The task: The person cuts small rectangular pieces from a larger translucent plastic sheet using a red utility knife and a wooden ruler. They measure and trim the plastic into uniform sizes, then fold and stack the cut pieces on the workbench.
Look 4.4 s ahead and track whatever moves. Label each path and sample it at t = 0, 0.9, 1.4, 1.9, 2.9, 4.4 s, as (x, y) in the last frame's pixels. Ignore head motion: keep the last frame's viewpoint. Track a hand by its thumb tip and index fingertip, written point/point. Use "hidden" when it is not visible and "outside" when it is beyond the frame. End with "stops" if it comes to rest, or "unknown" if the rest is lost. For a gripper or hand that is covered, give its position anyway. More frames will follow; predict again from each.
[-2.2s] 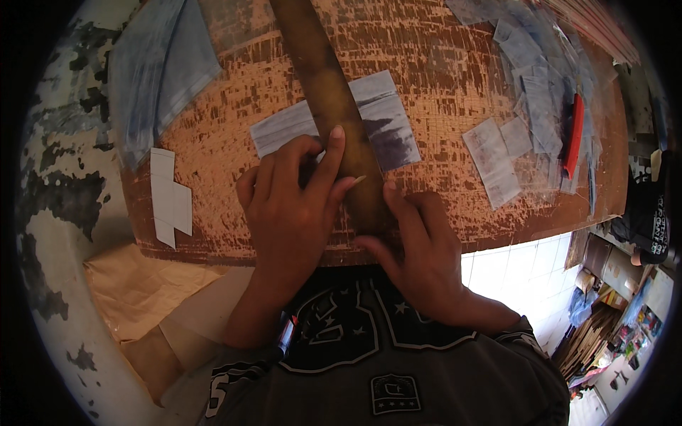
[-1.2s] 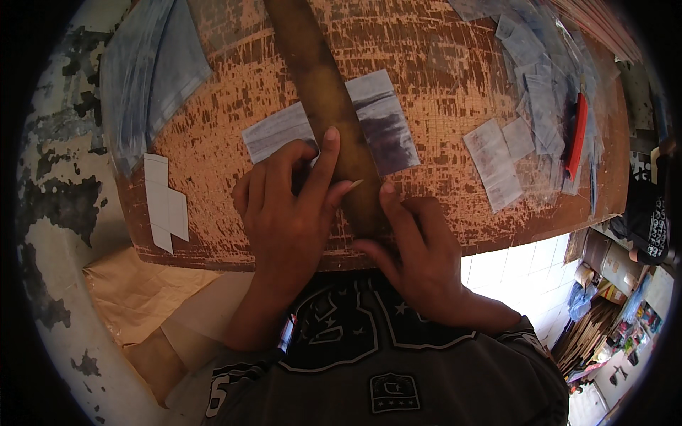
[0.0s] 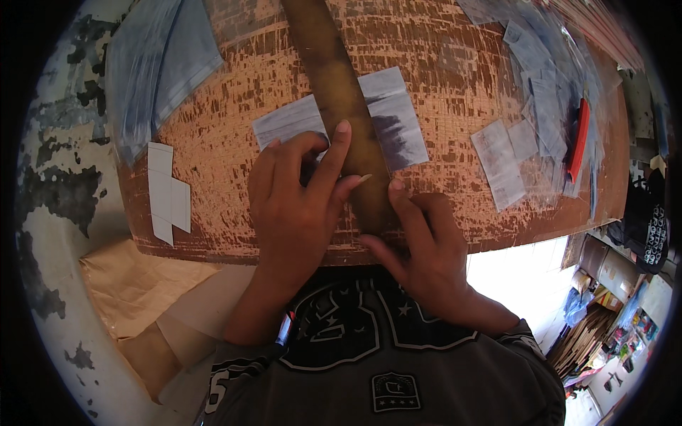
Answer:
long brown ruler: (339, 95) (338, 94) (340, 94) (340, 94) (338, 91) (334, 80)

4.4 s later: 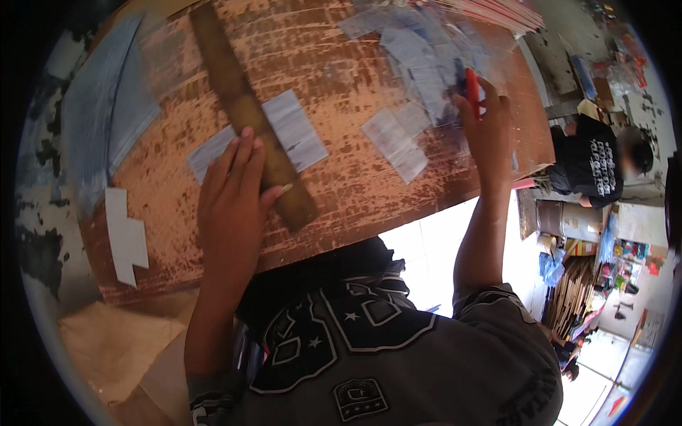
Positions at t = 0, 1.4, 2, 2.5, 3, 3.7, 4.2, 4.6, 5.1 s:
red utility knife: (472, 92) (422, 117) (374, 154) (325, 192) (320, 195) (338, 208) (324, 193) (332, 208) (345, 222)
left hand: (278, 192)/(258, 145) (285, 189)/(268, 139) stops
right hand: (461, 99)/(480, 79) (427, 155)/(436, 118) (374, 176)/(378, 145) (336, 196)/(328, 170) (333, 202)/(323, 181) (351, 210)/(342, 189) (332, 196)/(324, 172) (341, 217)/(334, 197) (351, 219)/(344, 202)

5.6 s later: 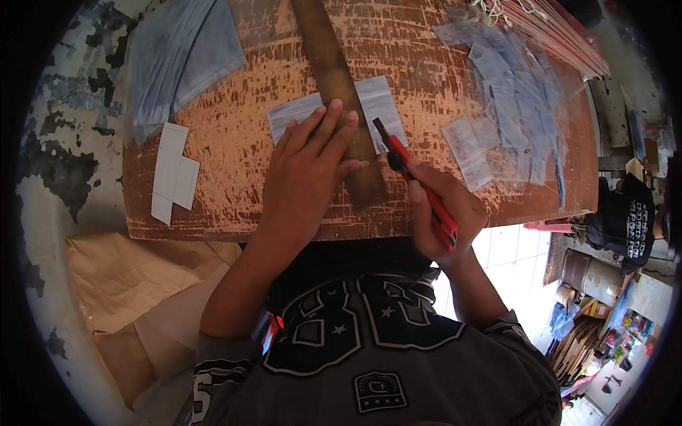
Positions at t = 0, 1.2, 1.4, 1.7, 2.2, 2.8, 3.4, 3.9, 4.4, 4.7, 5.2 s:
red utility knife: (412, 179) (422, 202) (414, 180) (408, 177) (408, 193) (432, 215) (409, 177) (404, 183) (405, 211) (406, 211) (450, 221)
right hand: (414, 182)/(414, 162) (422, 208)/(424, 191) (415, 186)/(415, 166) (407, 182)/(407, 161) (409, 201)/(406, 186) (436, 215)/(434, 200) (409, 181)/(409, 162) (406, 191)/(404, 174) (409, 225)/(407, 210) (408, 226)/(406, 212) (450, 238)/(457, 218)

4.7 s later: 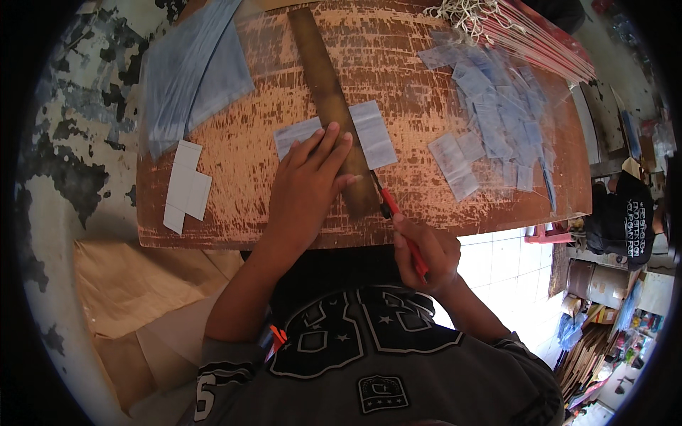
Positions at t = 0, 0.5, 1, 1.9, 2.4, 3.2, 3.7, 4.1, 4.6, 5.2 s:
long brown ruler: (332, 111) (334, 109) (335, 111) (336, 109) (339, 106) (408, 46) (400, 45) stops
red utility knife: (397, 219) (436, 224) (490, 149) (464, 142) (464, 142) (464, 142) (465, 143) (496, 135) (430, 99) (348, 98)
left hand: (353, 180)/(347, 136) (352, 179)/(347, 136) (351, 181)/(346, 137) (351, 179)/(348, 136) (360, 188)/(335, 118) (347, 175)/(335, 122) (343, 175)/(341, 127) (343, 173)/(339, 128) (343, 174)/(344, 137) (343, 174)/(347, 136)
right hand: (401, 235)/(398, 221) (439, 241)/(443, 222) (482, 168)/(479, 145) (357, 223)/(377, 177) (380, 204)/(398, 157) (502, 96)/(503, 73) (460, 143)/(474, 121) (497, 145)/(491, 120) (411, 121)/(407, 114) (362, 112)/(358, 103)

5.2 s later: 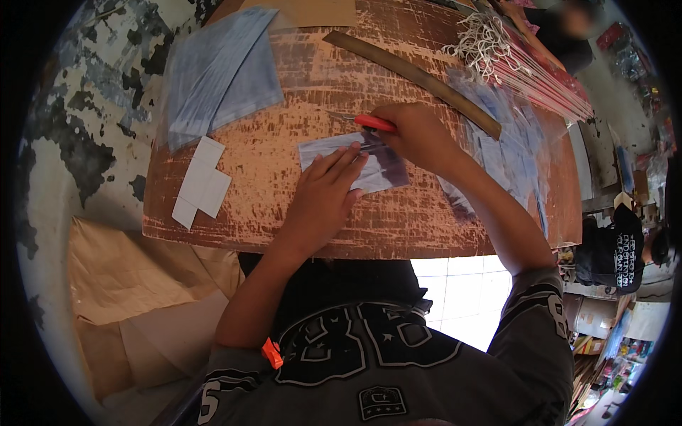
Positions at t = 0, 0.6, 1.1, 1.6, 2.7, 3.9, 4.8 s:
red utility knife: (370, 121) (359, 114) (360, 111) (366, 111) (435, 151) (447, 200) (436, 216)
left hand: (357, 191)/(365, 156) (356, 190)/(365, 154) (356, 189)/(365, 154) (353, 191)/(368, 158) (366, 206)/(367, 178) (363, 205)/(365, 177) (361, 202)/(366, 174)
right hand: (380, 136)/(377, 127) (363, 129)/(372, 122) (360, 127)/(371, 122) (369, 127)/(378, 124) (417, 170)/(413, 165) (434, 212)/(426, 198) (425, 219)/(408, 204)

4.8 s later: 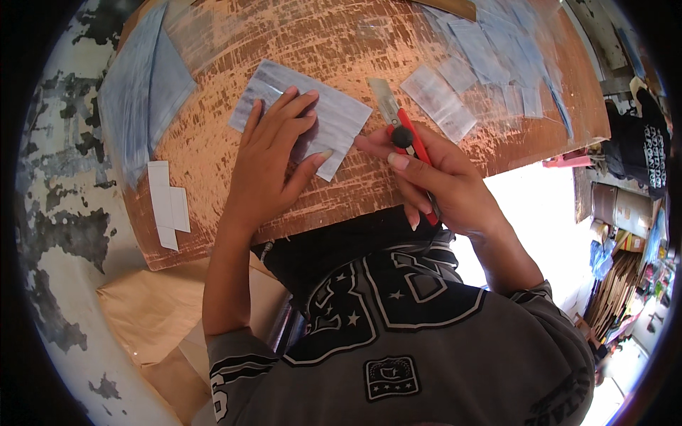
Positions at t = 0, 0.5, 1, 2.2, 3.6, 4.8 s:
red utility knife: (411, 147) (463, 102) (476, 90) (480, 91) (477, 89) (460, 87)
left hand: (320, 154)/(313, 119) (318, 153)/(315, 118) (328, 154)/(315, 125) (331, 161)/(316, 121) (294, 124)/(296, 78) (292, 121)/(289, 79)
right hand: (398, 155)/(376, 138) (441, 110)/(428, 91) (452, 93)/(446, 74) (456, 100)/(452, 74) (453, 100)/(446, 77) (449, 98)/(437, 80)

